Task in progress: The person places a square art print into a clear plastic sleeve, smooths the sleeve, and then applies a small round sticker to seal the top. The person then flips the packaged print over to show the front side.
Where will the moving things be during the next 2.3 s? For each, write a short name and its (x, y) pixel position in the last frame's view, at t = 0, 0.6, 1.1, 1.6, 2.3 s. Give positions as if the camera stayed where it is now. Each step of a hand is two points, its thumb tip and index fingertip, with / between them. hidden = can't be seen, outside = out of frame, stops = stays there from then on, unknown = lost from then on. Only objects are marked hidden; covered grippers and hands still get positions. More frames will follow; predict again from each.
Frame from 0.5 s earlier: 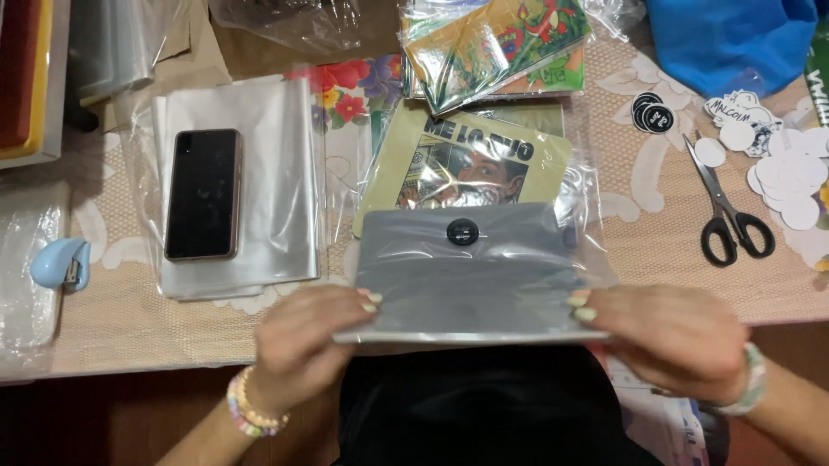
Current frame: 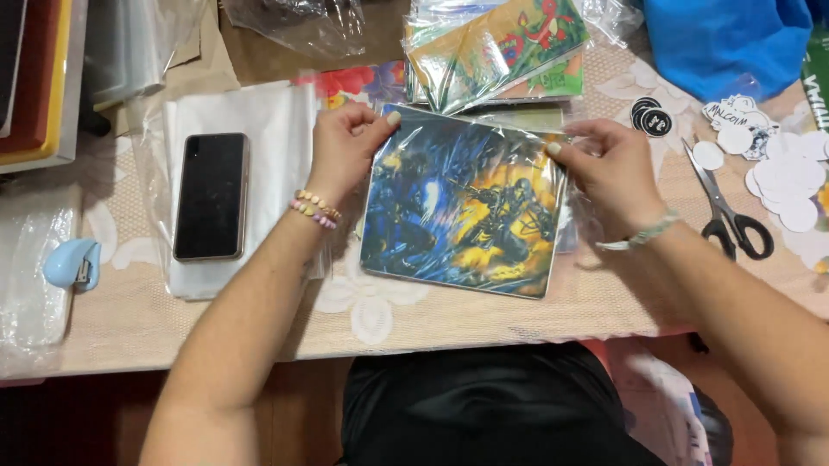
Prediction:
blue and yellow art print in clear sleeve: (464, 203) (481, 211) (476, 247) (488, 218) (508, 229)
stack of sleeved cream and green prints: (518, 122) (518, 122) (467, 151) (501, 145) (509, 204)
left hand: (394, 110)/(386, 121) (390, 168)/(373, 187) (403, 243)/(386, 200) (379, 216)/(360, 201) (430, 237)/(370, 165)
right hand: (544, 148)/(560, 131) (579, 193)/(575, 179) (566, 216)/(558, 196) (611, 214)/(636, 176) (578, 241)/(608, 180)

